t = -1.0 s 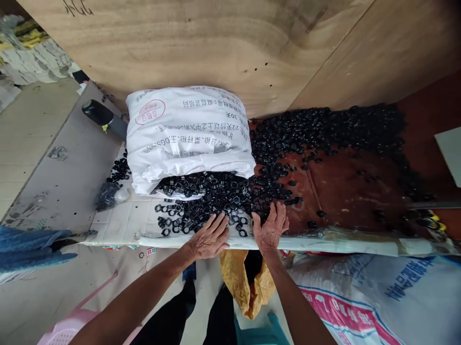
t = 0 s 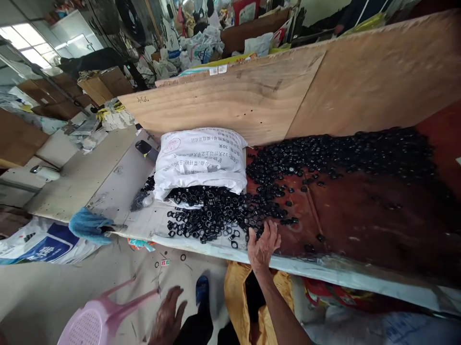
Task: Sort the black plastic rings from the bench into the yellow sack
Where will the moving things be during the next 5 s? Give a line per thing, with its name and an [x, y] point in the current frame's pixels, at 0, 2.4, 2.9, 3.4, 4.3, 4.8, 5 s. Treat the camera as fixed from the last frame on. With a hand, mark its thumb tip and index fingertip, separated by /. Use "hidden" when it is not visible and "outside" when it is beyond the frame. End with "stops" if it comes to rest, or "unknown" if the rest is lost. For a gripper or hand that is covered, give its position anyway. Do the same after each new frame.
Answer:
dark grey bottle with black cap: [146, 150] [146, 150] [146, 150] [146, 150] [146, 150] [146, 150] [143, 177]

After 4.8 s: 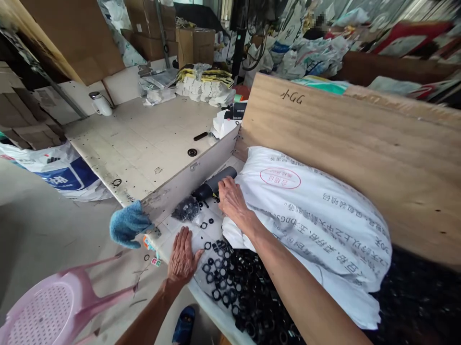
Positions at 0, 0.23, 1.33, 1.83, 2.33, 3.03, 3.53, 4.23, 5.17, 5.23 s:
dark grey bottle with black cap: [215, 184] [213, 182] hidden [241, 151] stops
right hand: [224, 199]/[218, 189] [217, 193]/[209, 183] unknown

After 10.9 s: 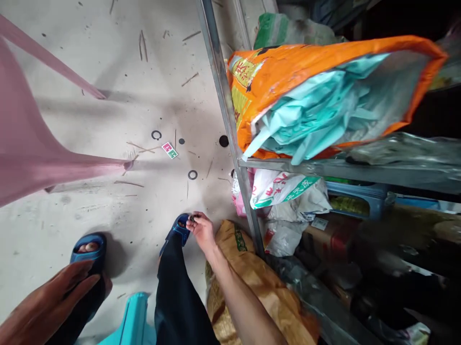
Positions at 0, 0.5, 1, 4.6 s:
yellow sack: [256, 287] [256, 287] [256, 287] outside
small bunch of black plastic rings: [192, 218] [277, 328] hidden hidden
right hand: [195, 217]/[195, 214] [297, 332]/[276, 303] unknown

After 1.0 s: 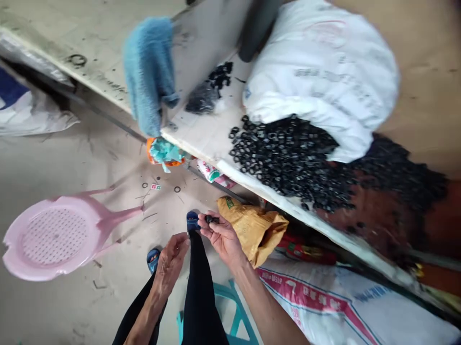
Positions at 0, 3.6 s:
yellow sack: [254, 230] [273, 238]
left hand: [190, 241]/[189, 238] [299, 209]/[292, 198]
right hand: [210, 226]/[209, 214] [277, 275]/[273, 272]

